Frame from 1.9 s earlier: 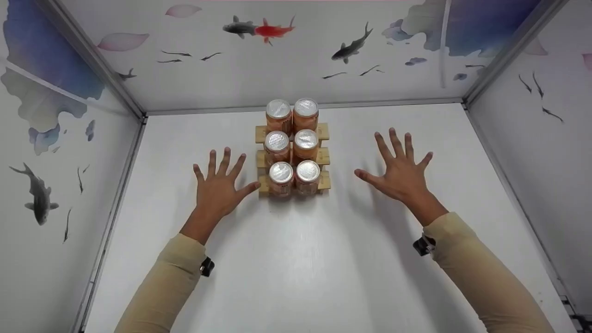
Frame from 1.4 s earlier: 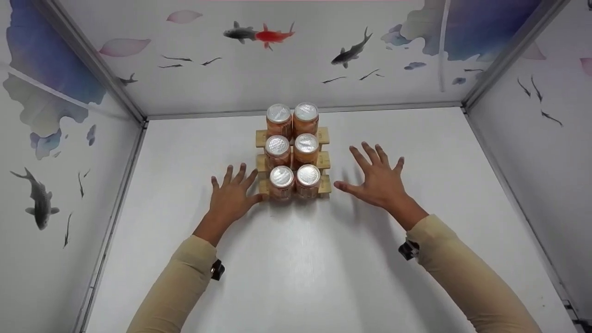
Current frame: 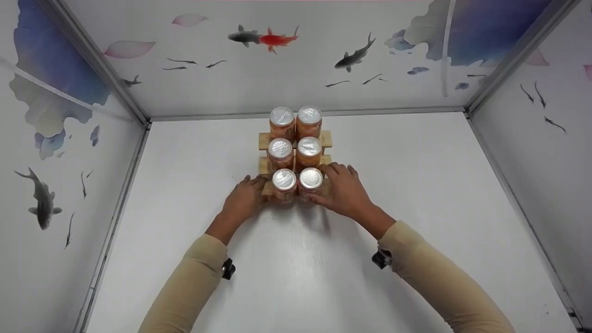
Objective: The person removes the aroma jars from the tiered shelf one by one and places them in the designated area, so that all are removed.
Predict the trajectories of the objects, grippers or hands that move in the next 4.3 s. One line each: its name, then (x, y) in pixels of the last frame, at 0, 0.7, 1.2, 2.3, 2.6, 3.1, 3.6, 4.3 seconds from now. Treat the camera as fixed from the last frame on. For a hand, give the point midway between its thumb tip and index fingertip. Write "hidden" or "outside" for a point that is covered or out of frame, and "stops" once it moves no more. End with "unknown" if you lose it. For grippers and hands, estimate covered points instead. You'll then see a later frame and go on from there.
orange jar with silver lid: (311, 183) (311, 183) (318, 181) (351, 170) (354, 168) (355, 164) stops
right hand: (316, 184) (313, 184) (321, 182) (353, 170) (357, 168) (359, 162) (364, 159) (365, 158)

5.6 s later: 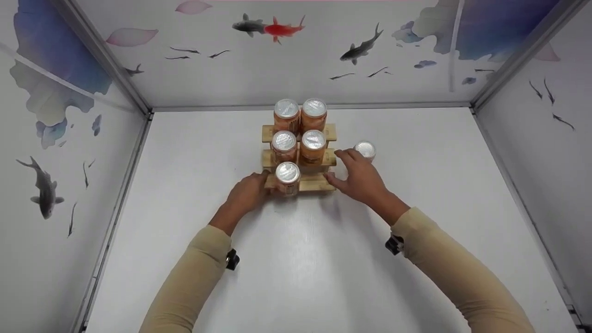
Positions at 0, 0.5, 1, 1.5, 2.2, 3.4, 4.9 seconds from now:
orange jar with silver lid: (288, 179) (288, 179) (288, 179) (288, 177) (288, 177) (315, 176) (352, 172)
right hand: (334, 165) (317, 179) (302, 179) (294, 176) (290, 178) (315, 177) (354, 171)

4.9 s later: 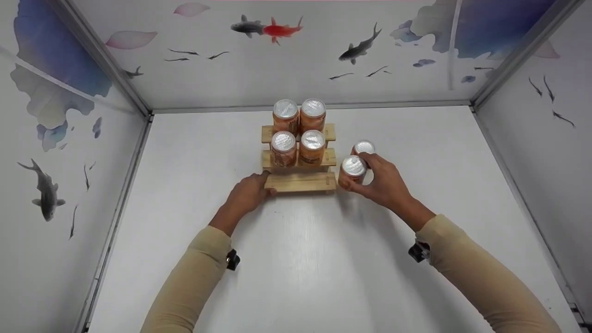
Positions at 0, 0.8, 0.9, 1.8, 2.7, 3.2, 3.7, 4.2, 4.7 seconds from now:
orange jar with silver lid: (352, 172) (369, 171) (371, 172) (387, 160) (386, 155) stops
right hand: (354, 171) (371, 171) (373, 171) (389, 159) (388, 155) (388, 155) (388, 156) (388, 148) (365, 146)

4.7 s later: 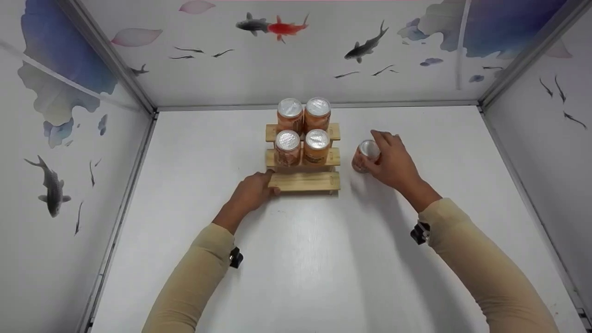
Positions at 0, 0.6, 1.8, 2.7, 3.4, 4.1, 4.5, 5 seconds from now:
orange jar with silver lid: (316, 146) (316, 146) (317, 146) (322, 146) (335, 145) (351, 142) (361, 140) (374, 140)
right hand: (370, 146) (341, 147) (322, 145) (324, 146) (339, 144) (354, 141) (364, 139) (377, 138)

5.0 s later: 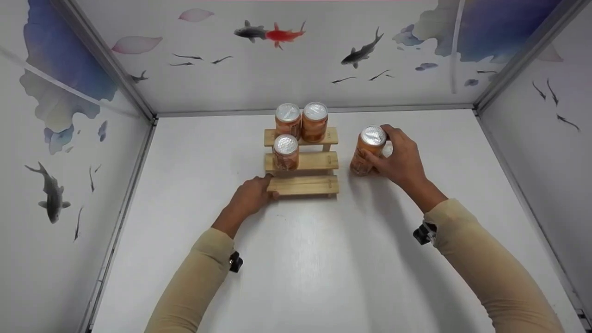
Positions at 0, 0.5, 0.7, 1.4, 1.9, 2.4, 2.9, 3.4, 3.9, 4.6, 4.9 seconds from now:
orange jar with silver lid: (371, 143) (380, 142) (384, 142) (403, 139) (415, 139) (419, 143) (416, 152) (414, 158) stops
right hand: (374, 142) (383, 140) (386, 140) (406, 137) (416, 138) (419, 142) (419, 150) (416, 158) stops

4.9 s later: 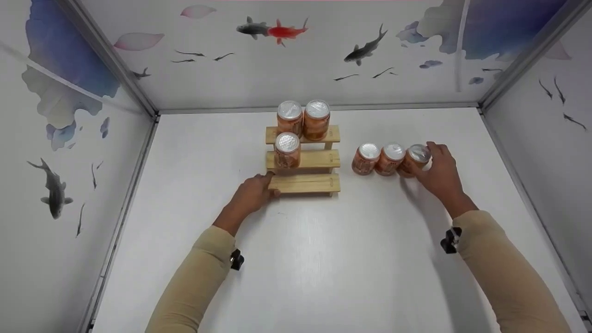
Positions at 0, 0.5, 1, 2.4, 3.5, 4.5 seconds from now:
right hand: (421, 155) (411, 145) (383, 145) (314, 151) (296, 147) (292, 149)

